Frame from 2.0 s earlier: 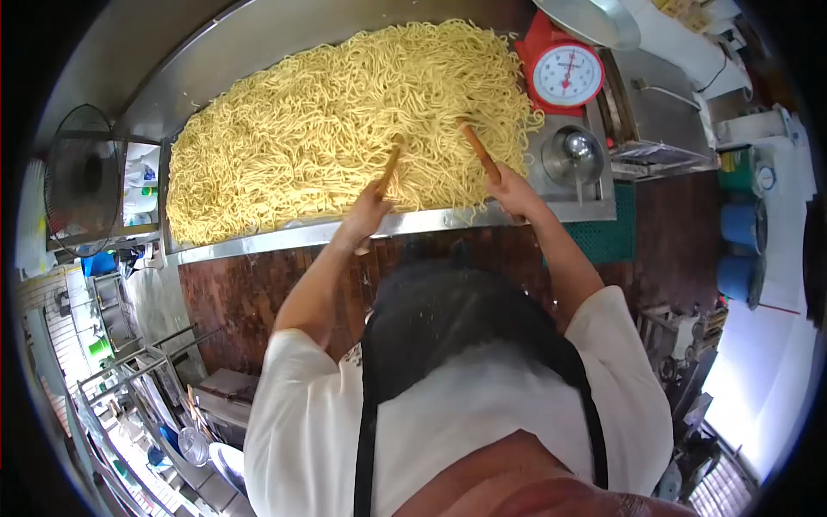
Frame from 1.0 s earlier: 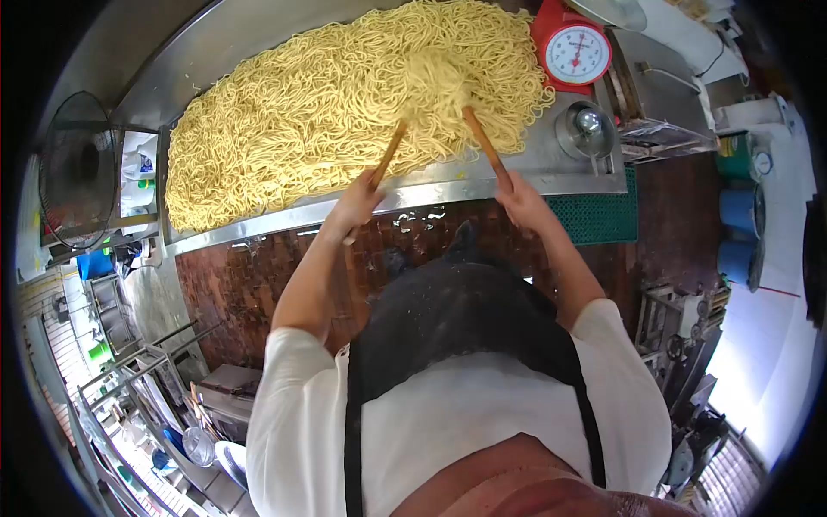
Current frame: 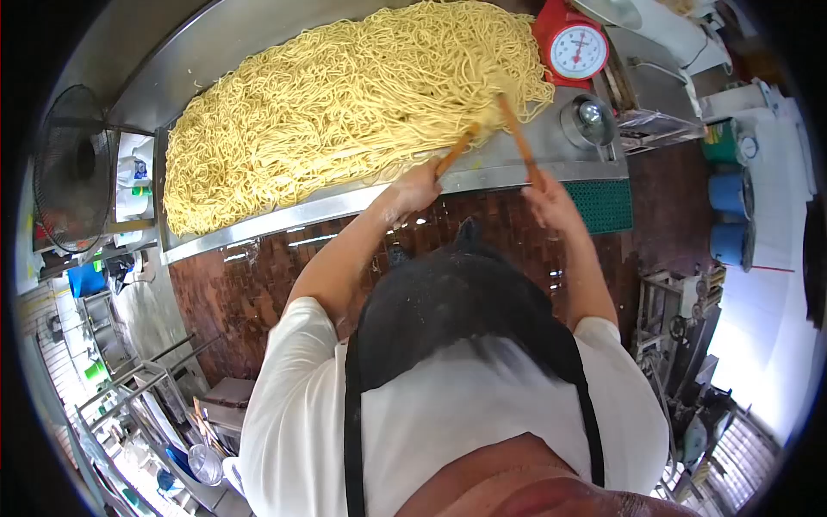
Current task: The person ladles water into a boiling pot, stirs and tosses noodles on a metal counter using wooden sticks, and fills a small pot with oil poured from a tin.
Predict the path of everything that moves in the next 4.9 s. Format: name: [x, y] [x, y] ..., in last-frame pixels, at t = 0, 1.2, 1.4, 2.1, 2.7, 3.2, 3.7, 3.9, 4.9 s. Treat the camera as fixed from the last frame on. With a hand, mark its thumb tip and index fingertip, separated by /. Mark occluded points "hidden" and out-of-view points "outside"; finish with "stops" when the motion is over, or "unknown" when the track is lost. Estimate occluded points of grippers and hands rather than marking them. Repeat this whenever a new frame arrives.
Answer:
wooden stick: [448, 158] [392, 181] [354, 185] [279, 153] [316, 83] [279, 159] [265, 132] [228, 201] [257, 205]
wooden stick: [522, 146] [497, 171] [551, 172] [466, 62] [395, 38] [388, 114] [326, 94] [429, 127] [431, 114]
pile of yellow noodles: [351, 103] [337, 115] [330, 126] [324, 97] [315, 86] [301, 108] [260, 117] [269, 114] [317, 110]
left hand: [430, 191]/[426, 165] [381, 216]/[380, 194] [336, 217]/[344, 186] [267, 209]/[266, 184] [327, 98]/[323, 89] [278, 183]/[276, 168] [270, 145]/[275, 122] [223, 229]/[227, 209] [264, 229]/[260, 210]
right hand: [528, 200]/[530, 196] [501, 223]/[508, 215] [555, 210]/[561, 209] [516, 96]/[507, 80] [406, 73]/[412, 68] [392, 132]/[397, 124] [319, 128]/[332, 121] [445, 180]/[450, 158] [469, 163]/[468, 148]

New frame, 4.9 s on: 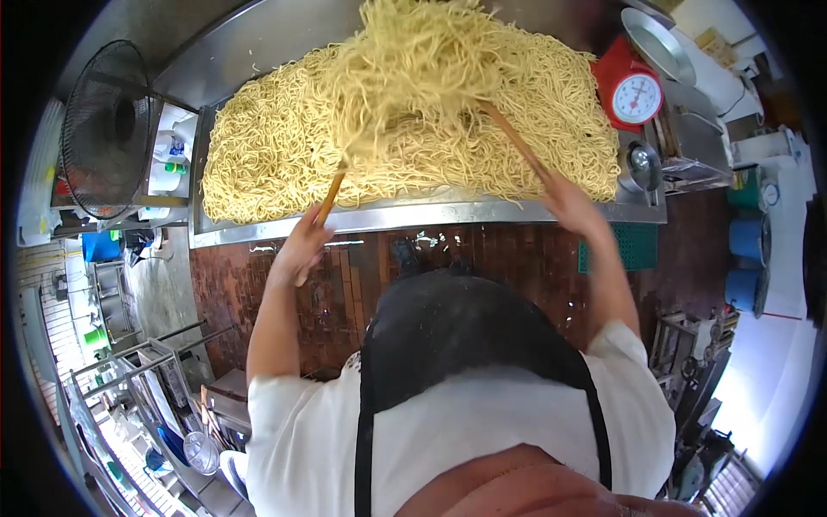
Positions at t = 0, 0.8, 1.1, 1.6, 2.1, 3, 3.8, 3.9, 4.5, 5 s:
wooden stick: [327, 204] [384, 147] [305, 202] [353, 191] [335, 194] [331, 195] [292, 166] [306, 145] [247, 176] [291, 143]
wooden stick: [519, 145] [431, 125] [513, 133] [446, 156] [508, 142] [619, 120] [369, 144] [349, 120] [404, 113] [322, 128]
pile of yellow noodles: [411, 119] [391, 132] [390, 129] [391, 129] [400, 130] [366, 127] [323, 118] stops
left hand: [333, 231]/[329, 210] [396, 162]/[389, 156] [299, 243]/[297, 224] [358, 225]/[351, 203] [329, 242]/[326, 216] [331, 234]/[330, 208] [293, 179]/[298, 163] [307, 159]/[312, 142] [230, 232]/[231, 208] [296, 156]/[298, 141]
right hand: [549, 198]/[549, 183] [438, 168]/[443, 161] [554, 199]/[555, 178] [457, 186]/[458, 169] [523, 185]/[527, 168] [675, 225]/[677, 195] [370, 166]/[379, 155] [345, 145]/[357, 141] [440, 147]/[442, 137] [321, 146]/[329, 142]

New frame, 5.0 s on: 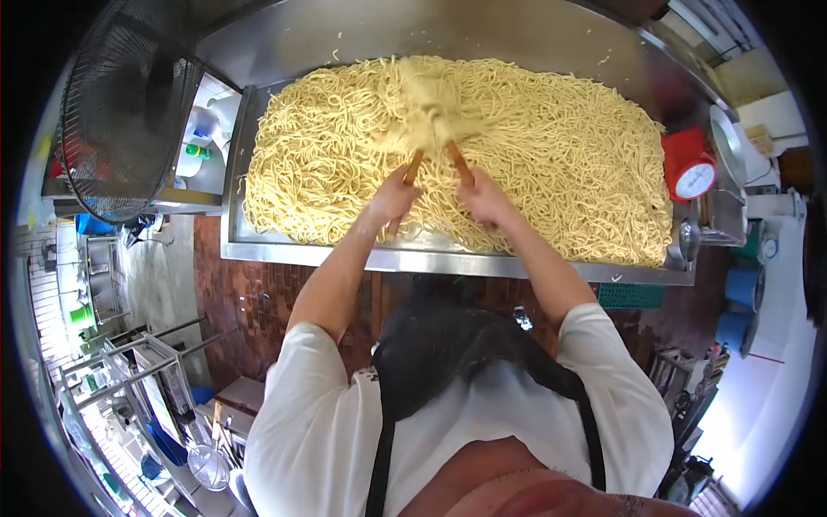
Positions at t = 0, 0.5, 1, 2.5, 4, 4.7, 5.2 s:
wooden stick: [411, 172] [311, 213] [375, 176] [309, 248] [414, 230] [381, 273] [419, 241]
wooden stick: [461, 168] [607, 177] [473, 168] [531, 203] [494, 235] [533, 242] [489, 232]
pile of yellow noodles: [455, 155] [436, 137] [438, 150] [430, 179] [478, 196] [477, 185] [479, 187]
left hand: [421, 192]/[415, 169] [291, 282]/[292, 258] [383, 197]/[377, 180] [302, 300]/[301, 278] [425, 276]/[419, 257] [382, 321]/[375, 304] [427, 276]/[421, 266]
right hand: [460, 190]/[464, 185] [654, 259]/[647, 239] [478, 191]/[482, 183] [572, 269]/[574, 250] [512, 279]/[515, 263] [579, 298]/[577, 282] [503, 275]/[507, 267]

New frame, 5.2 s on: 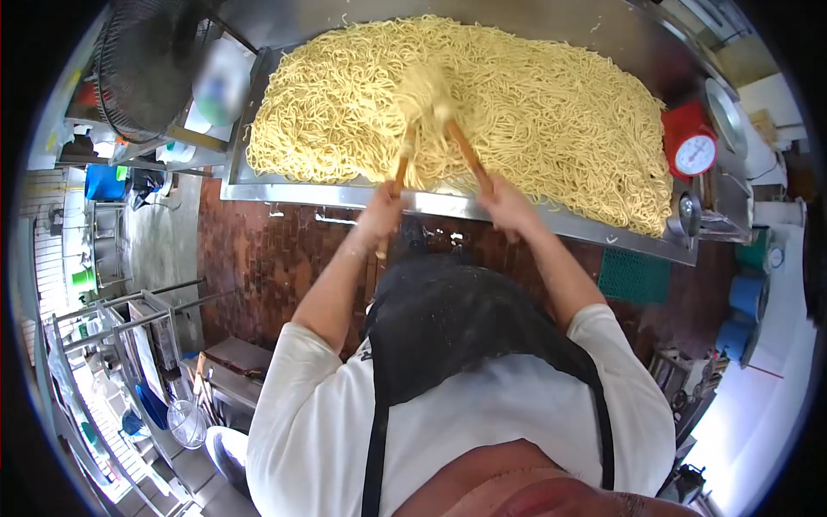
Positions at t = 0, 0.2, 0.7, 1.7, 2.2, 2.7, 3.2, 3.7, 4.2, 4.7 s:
wooden stick: [402, 165] [387, 155] [408, 180] [410, 152] [345, 221] [313, 204] [298, 150] [289, 104] [237, 140] [255, 106]
wooden stick: [469, 155] [493, 134] [490, 174] [471, 152] [564, 209] [619, 222] [531, 93] [360, 73] [418, 76] [305, 85]
pile of yellow noodles: [460, 114] [462, 111] [462, 110] [464, 112] [468, 107] [467, 104] [385, 89] [361, 89] [310, 82] [332, 87]
left hand: [408, 200]/[403, 192] [393, 206]/[384, 191] [416, 204]/[412, 197] [417, 185]/[410, 182] [329, 268]/[329, 254] [278, 254]/[277, 241] [255, 203]/[258, 192] [292, 118]/[290, 116] [209, 188]/[216, 179] [257, 123]/[257, 120]
right hand: [483, 199]/[488, 193] [504, 192]/[513, 183] [492, 215]/[498, 207] [476, 202]/[479, 193] [590, 274]/[586, 250] [649, 290]/[653, 275] [608, 181]/[610, 159] [361, 90]/[368, 83] [449, 114]/[457, 103] [302, 98]/[308, 99]

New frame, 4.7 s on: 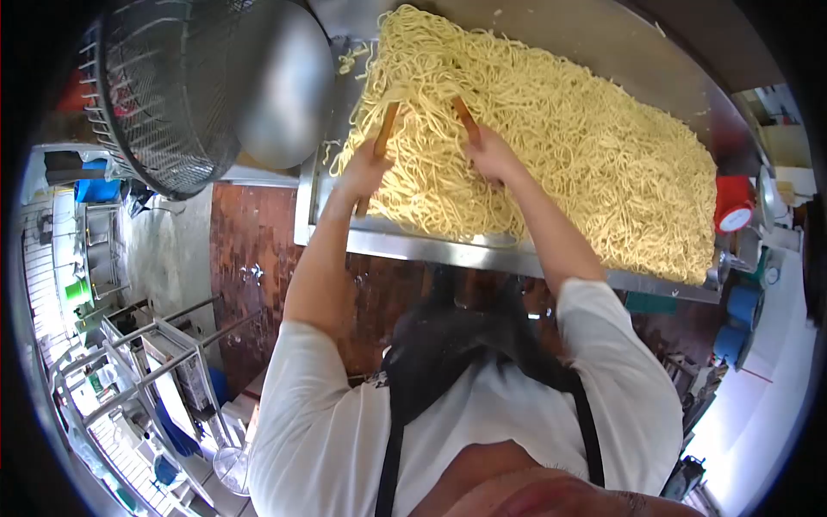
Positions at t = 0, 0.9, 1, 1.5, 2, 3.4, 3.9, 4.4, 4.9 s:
wooden stick: [384, 134] [380, 142] [343, 176] [396, 206] [368, 183] [427, 225] [429, 252] [436, 237] [436, 237]
wooden stick: [469, 125] [512, 130] [546, 165] [498, 205] [568, 190] [590, 242] [652, 272] [653, 263] [666, 251]
pile of yellow noodles: [517, 145] [528, 154] [527, 152] [530, 155] [551, 160] [590, 186] [626, 206] [632, 202] [637, 195]
left hand: [392, 163]/[384, 155] [377, 184]/[370, 168] [326, 247]/[323, 232] [399, 246]/[393, 240] [374, 253]/[368, 241] [424, 259]/[422, 245] [484, 250]/[478, 228] [607, 174]/[581, 162] [665, 135]/[649, 118]
right hand: [469, 145]/[470, 144] [516, 176]/[522, 166] [572, 234]/[575, 217] [501, 229]/[504, 215] [568, 225]/[572, 211] [585, 270]/[587, 249] [656, 304]/[651, 290] [650, 277]/[657, 262] [651, 201]/[656, 180]

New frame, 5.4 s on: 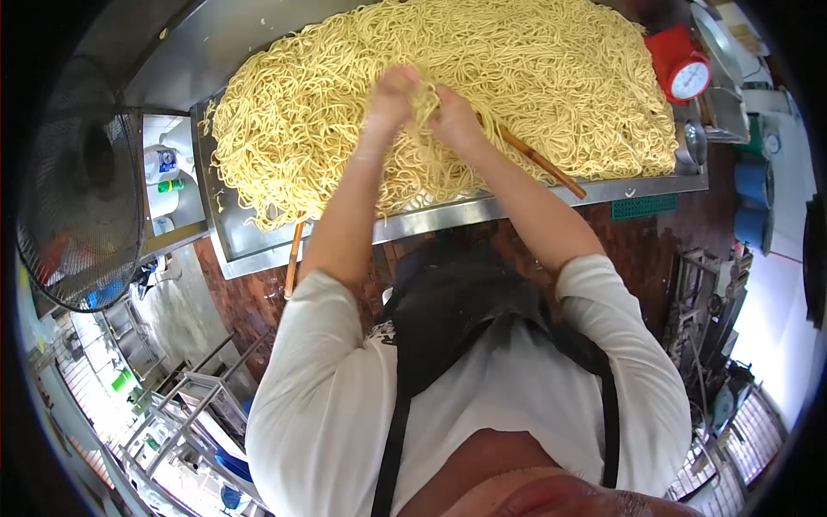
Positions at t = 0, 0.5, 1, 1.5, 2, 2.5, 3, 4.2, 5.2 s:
wooden stick: [530, 154] [532, 163] [603, 194] [603, 194] hidden hidden hidden hidden hidden
pile of yellow noodles: [442, 103] [577, 81] [577, 81] [577, 81] [577, 81] [577, 81] [577, 81] [577, 81] hidden
small steel pot: hidden hidden [688, 141] [688, 141] [666, 124] [763, 158] [767, 175] [759, 129] [725, 114]
steel ladle: hidden hidden [696, 145] [696, 145] [672, 119] [767, 156] [765, 172] [760, 133] [725, 119]
left hand: [416, 83]/[410, 72] [436, 152]/[422, 131] [627, 201]/[617, 161] [701, 180]/[691, 161] [667, 109]/[662, 104] [765, 153]/[763, 154] [769, 169]/[766, 167] [767, 139]/[763, 134] [734, 125]/[728, 121]
right hand: [427, 114]/[423, 95] [545, 191]/[545, 172] [655, 282]/[665, 269] [701, 293]/[701, 285] [659, 342]/[656, 343] [743, 244]/[742, 243] [779, 186]/[778, 183] [772, 125]/[766, 116] [716, 69]/[715, 70]

